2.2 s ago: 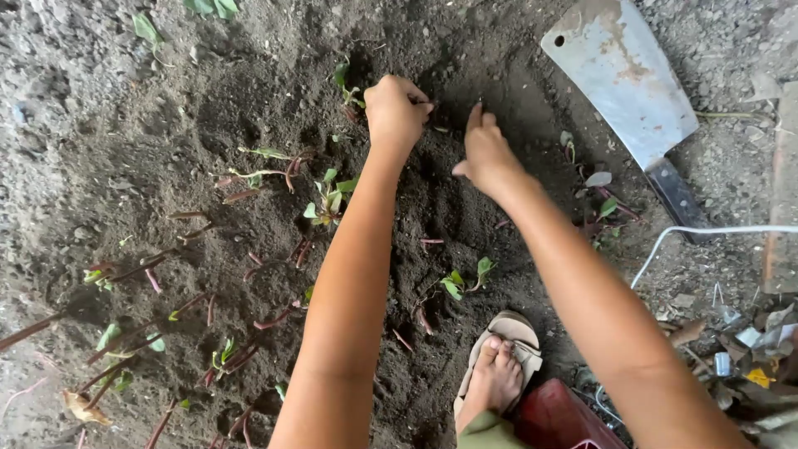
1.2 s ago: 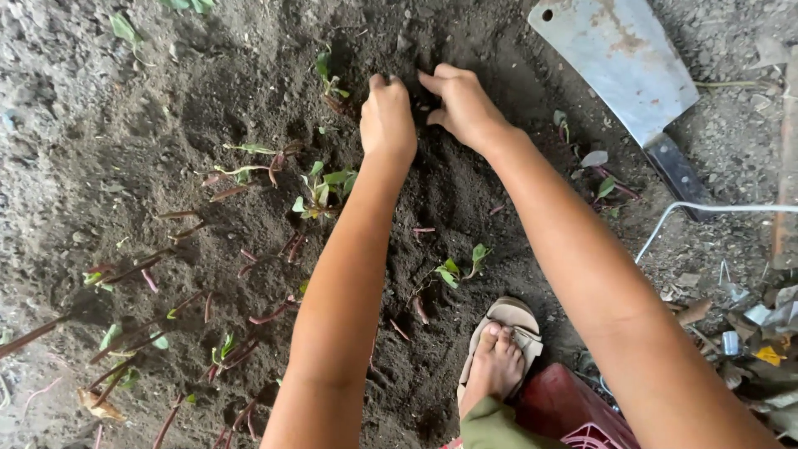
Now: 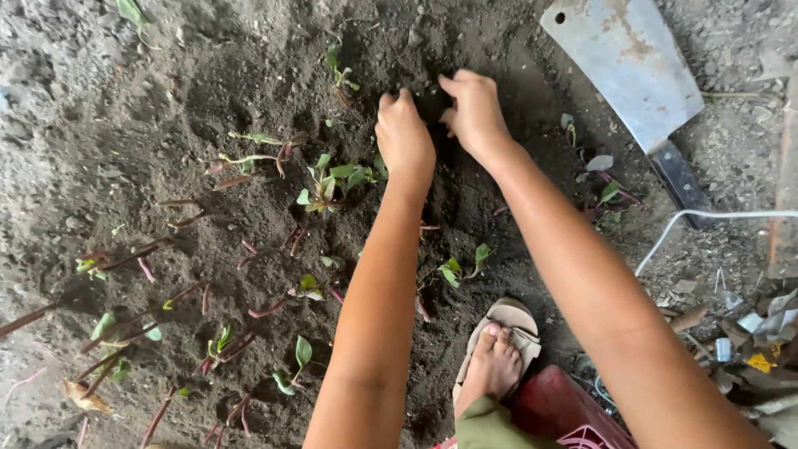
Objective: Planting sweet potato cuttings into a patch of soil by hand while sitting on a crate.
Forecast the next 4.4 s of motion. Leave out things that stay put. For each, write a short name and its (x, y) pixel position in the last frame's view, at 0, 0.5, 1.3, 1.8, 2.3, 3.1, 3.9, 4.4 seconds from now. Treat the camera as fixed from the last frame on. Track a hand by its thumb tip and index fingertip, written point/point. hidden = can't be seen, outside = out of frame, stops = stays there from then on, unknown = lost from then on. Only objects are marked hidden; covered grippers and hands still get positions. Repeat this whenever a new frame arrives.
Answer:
left hand: (416, 125)/(399, 94) (416, 234)/(410, 219) (361, 206)/(355, 181) (361, 209)/(369, 205) (269, 76)/(266, 53) (296, 79)/(305, 73) (340, 109)/(319, 87) (340, 167)/(335, 154)
right hand: (443, 102)/(448, 85) (462, 165)/(459, 125) (402, 152)/(358, 146) (407, 165)/(407, 126) (396, 44)/(386, 36) (340, 64)/(354, 55) (405, 60)/(408, 62) (463, 166)/(440, 148)

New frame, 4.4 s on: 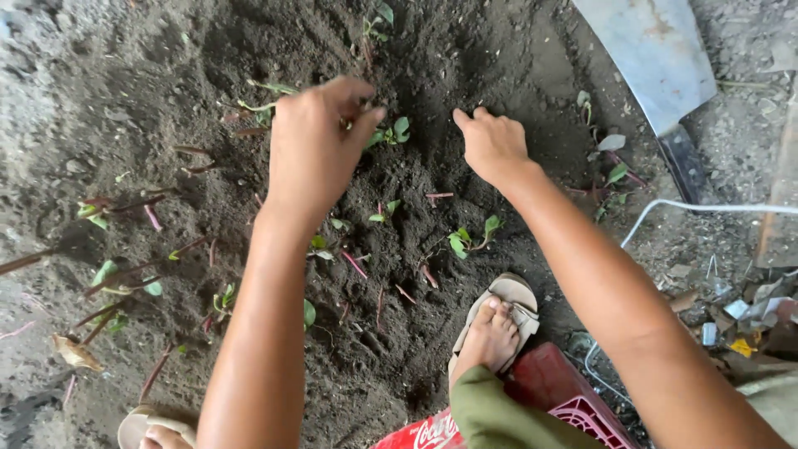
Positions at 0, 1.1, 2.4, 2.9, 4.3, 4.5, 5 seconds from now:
sweet potato cutting with pale leaves: (607, 147) (607, 147) (607, 147) (607, 147) (607, 147) (610, 159) (641, 174)
left hand: (374, 112)/(371, 98) (377, 181)/(370, 164) (394, 329)/(388, 303) (390, 348)/(380, 326) (434, 326)/(428, 313) (426, 302)/(420, 294) (427, 283)/(422, 281)
right hand: (479, 138)/(456, 120) (479, 145)/(461, 127) (604, 187)/(616, 184) (577, 220)/(594, 216) (604, 207)/(615, 204) (586, 223)/(603, 216) (703, 212)/(692, 220)

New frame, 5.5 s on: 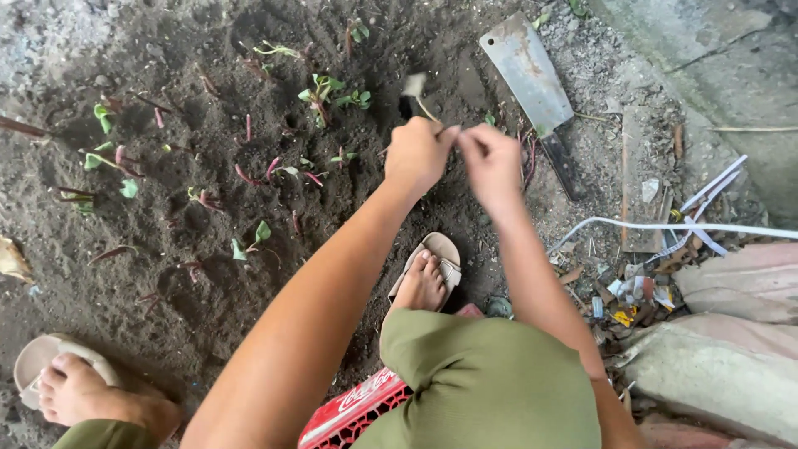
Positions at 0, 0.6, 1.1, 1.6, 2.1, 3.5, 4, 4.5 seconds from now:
sweet potato cutting with pale leaves: (424, 107) (389, 128) (366, 104) (243, 84) (171, 112) (139, 96) (124, 90) (146, 96)
purple-stemmed sweet potato cutting with green leaf: (508, 137) (491, 128) (493, 104) (281, 75) (176, 103) (157, 114) (150, 119) (166, 118)
left hand: (449, 132)/(443, 144) (388, 149)/(390, 145) (370, 126)/(372, 116) (256, 120)/(258, 96) (185, 156)/(191, 137) (131, 117)/(138, 104) (129, 121)/(138, 104) (156, 125)/(162, 111)
right hand: (465, 132)/(456, 142) (487, 142)/(496, 147) (493, 125)/(502, 116) (277, 159)/(296, 138) (194, 185)/(203, 172) (197, 185)/(203, 168) (227, 147)/(237, 140) (198, 203)/(186, 98)

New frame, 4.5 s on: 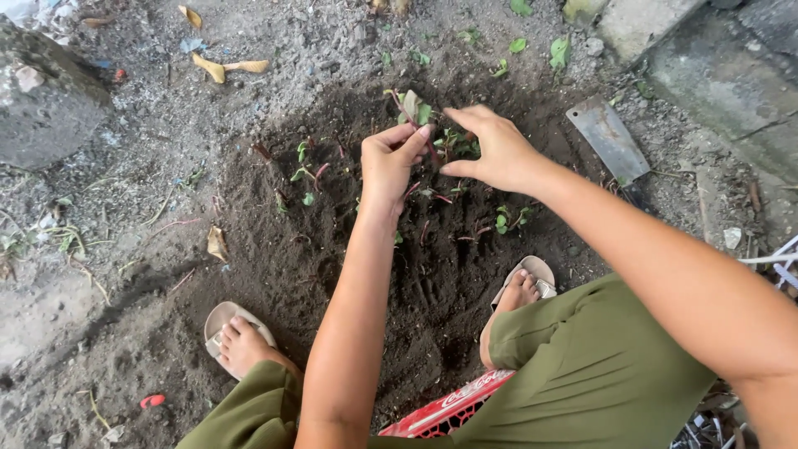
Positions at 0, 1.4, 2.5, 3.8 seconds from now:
sweet potato cutting with pale leaves: (414, 116) (428, 113) (414, 114) (484, 71)
left hand: (430, 127)/(426, 122) (439, 117)/(438, 119) (422, 113)/(418, 102) (422, 137)/(425, 130)
right hand: (444, 170)/(445, 114) (447, 150)/(440, 155) (440, 157)/(438, 178) (483, 103)/(469, 101)

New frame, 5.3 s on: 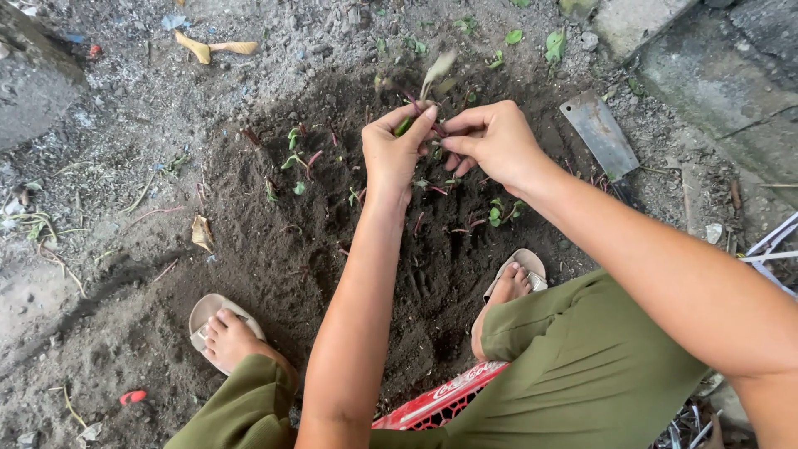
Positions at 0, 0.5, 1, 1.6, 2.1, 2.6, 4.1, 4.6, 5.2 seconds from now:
sweet potato cutting with pale leaves: (426, 94) (412, 100) (405, 89) (403, 90) (443, 85) (442, 81) (431, 120) (410, 95) (415, 97)
purple-stemmed sweet potato cutting with green leaf: (431, 122) (425, 122) (418, 113) (419, 121) (441, 97) (417, 94) (448, 119) (434, 124) (435, 119)
left hand: (433, 110)/(427, 105) (415, 102)/(418, 102) (403, 91)/(411, 91) (402, 89)/(407, 86) (456, 109)/(448, 98) (434, 102)/(429, 101) (427, 108)/(425, 84) (418, 91)/(421, 92) (416, 89)/(414, 95)
right hand: (444, 142)/(437, 129) (451, 145)/(440, 149) (449, 145)/(428, 143) (450, 151)/(435, 153) (467, 125)/(456, 118) (459, 133)/(456, 121) (453, 146)/(451, 144) (449, 157)/(448, 151) (453, 144)/(452, 137)

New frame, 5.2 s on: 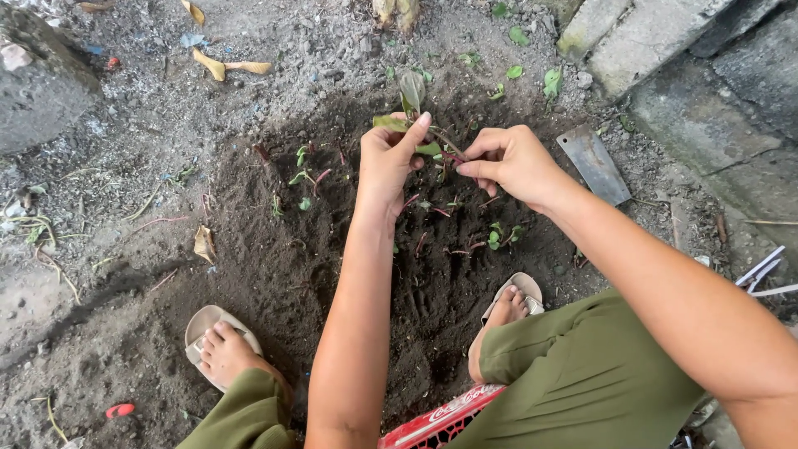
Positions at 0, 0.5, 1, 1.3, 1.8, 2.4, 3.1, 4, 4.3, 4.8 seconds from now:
sweet potato cutting with pale leaves: (426, 125) (434, 129) (434, 116) (432, 123) (422, 135) (430, 147) (435, 114) (419, 137) (419, 137) (416, 130)
purple-stemmed sweet potato cutting with green leaf: (444, 146) (445, 149) (450, 135) (451, 134) (440, 149) (437, 150) (459, 122) (435, 145) stops
left hand: (428, 117)/(425, 122) (427, 117)/(426, 110) (421, 125)/(386, 91) (445, 134)/(434, 119) (415, 124)/(415, 111) (408, 131)/(408, 112) (428, 130)/(417, 115) (416, 118)/(423, 130) (413, 120)/(422, 123) (408, 124)/(421, 122)
right hand: (460, 170)/(459, 163) (461, 169)/(459, 163) (465, 167)/(464, 165) (466, 166)/(464, 161) (461, 169)/(451, 166) (461, 168)/(446, 171) (475, 156)/(460, 156) (460, 177)/(451, 190) (460, 177)/(444, 181) (460, 175)/(445, 182)

